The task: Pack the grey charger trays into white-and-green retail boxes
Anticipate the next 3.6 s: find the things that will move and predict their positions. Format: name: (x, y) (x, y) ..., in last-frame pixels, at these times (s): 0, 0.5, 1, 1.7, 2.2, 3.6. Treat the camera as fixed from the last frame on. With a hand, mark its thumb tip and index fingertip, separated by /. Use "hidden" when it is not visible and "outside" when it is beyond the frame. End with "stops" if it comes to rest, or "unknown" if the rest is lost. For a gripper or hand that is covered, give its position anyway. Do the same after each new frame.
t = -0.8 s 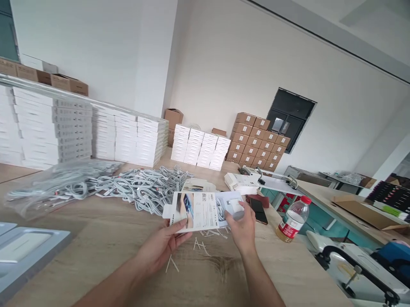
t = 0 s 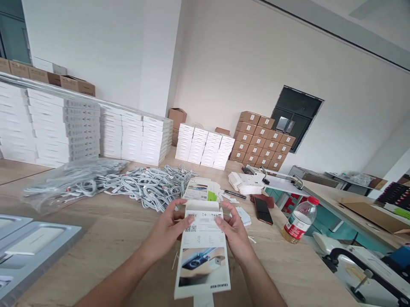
white-and-green retail box: (203, 252) (198, 253) (188, 264) (194, 267) (192, 269) (208, 217)
left hand: (194, 215)/(189, 202) (193, 216)/(196, 213) (197, 222)/(199, 222) (198, 230)/(198, 214) (199, 230)/(202, 225) (176, 198)/(178, 197)
right hand: (219, 218)/(223, 202) (220, 213)/(217, 223) (213, 223)/(212, 222) (209, 233)/(211, 236) (207, 234)/(209, 237) (229, 210)/(226, 201)

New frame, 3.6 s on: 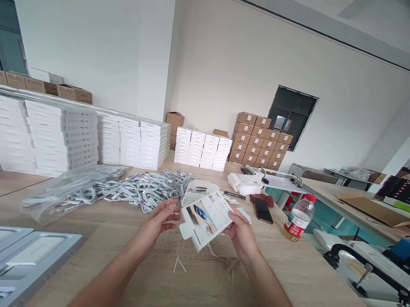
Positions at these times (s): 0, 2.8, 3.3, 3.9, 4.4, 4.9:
white-and-green retail box: (201, 189) (201, 189) (201, 189) (201, 189) (201, 189) (177, 204)

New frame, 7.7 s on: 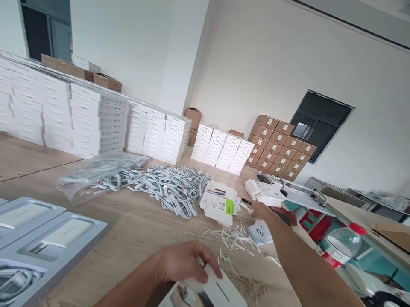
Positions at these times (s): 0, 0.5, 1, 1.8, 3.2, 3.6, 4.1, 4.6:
white-and-green retail box: (199, 297) (191, 306) outside outside (198, 302) (196, 302) (202, 305) (207, 292)
left hand: (206, 284)/(220, 277) (215, 240)/(217, 277) (218, 256)/(207, 268) (216, 260)/(199, 264) (208, 239)/(208, 235) (209, 233)/(210, 234) (216, 240)/(213, 238) (216, 242)/(214, 234)

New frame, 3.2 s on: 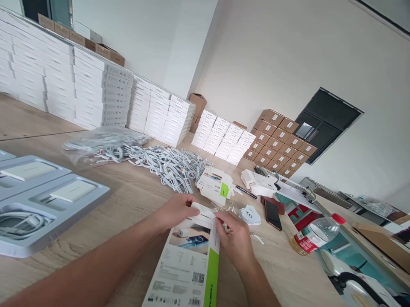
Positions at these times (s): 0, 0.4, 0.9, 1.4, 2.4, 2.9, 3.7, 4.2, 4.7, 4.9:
white-and-green retail box: (186, 260) (185, 260) (189, 262) (195, 253) (198, 254) (194, 238) (201, 227) (202, 217) (202, 230) (197, 238)
left hand: (200, 212)/(200, 210) (202, 207)/(202, 209) (207, 213)/(205, 211) (207, 214)/(206, 208) (213, 213)/(210, 201) (196, 189)/(224, 216) (206, 199)/(214, 211) (204, 193)/(188, 173) (205, 193)/(199, 187) (207, 199)/(205, 190)
right hand: (220, 218)/(212, 217) (218, 222)/(209, 222) (218, 222)/(209, 223) (217, 220)/(219, 204) (222, 218)/(224, 212) (234, 205)/(235, 200) (229, 209)/(217, 210) (226, 206)/(216, 203) (226, 212)/(224, 199) (238, 202)/(227, 202)

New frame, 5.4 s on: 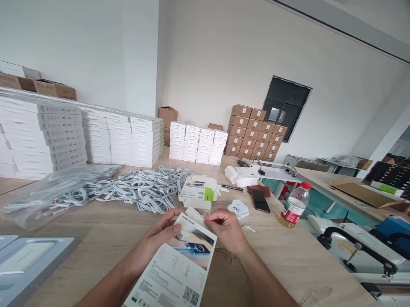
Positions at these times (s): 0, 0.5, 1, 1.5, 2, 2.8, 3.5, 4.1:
white-and-green retail box: (175, 269) (179, 271) (181, 269) (175, 262) (170, 259) (183, 271) (186, 238) (186, 226)
small white hang tab: hidden hidden hidden (198, 213) (195, 213) (203, 222) hidden hidden
small white instruction card: hidden hidden (239, 208) (239, 208) (239, 208) (239, 208) (237, 206) (233, 199)
left hand: (183, 223)/(188, 214) (188, 230)/(193, 220) (187, 226)/(191, 214) (181, 216)/(183, 209) (179, 214)/(182, 205) (185, 231)/(190, 218) (177, 210)/(171, 209) (169, 210)/(170, 212)
right hand: (205, 220)/(205, 220) (203, 222)/(203, 224) (203, 222)/(202, 228) (207, 219)/(204, 215) (201, 231)/(192, 211) (203, 224)/(201, 233) (235, 212)/(232, 210) (242, 196)/(238, 194)

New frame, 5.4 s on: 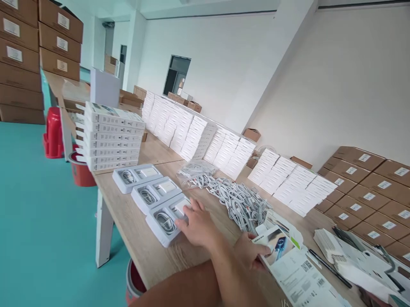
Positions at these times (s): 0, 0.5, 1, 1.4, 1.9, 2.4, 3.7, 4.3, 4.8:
white-and-green retail box: hidden hidden (278, 228) (282, 230) (297, 249) (290, 294) (263, 251) (285, 221) (328, 214)
grey charger tray: (172, 217) (177, 214) (252, 223) (318, 231) (328, 247) (304, 256) (325, 283) (290, 306) (286, 294)
small white hang tab: hidden hidden (250, 222) (252, 227) (269, 245) outside (243, 271) hidden hidden
right hand: (178, 219)/(183, 207) (183, 219)/(193, 200) unknown

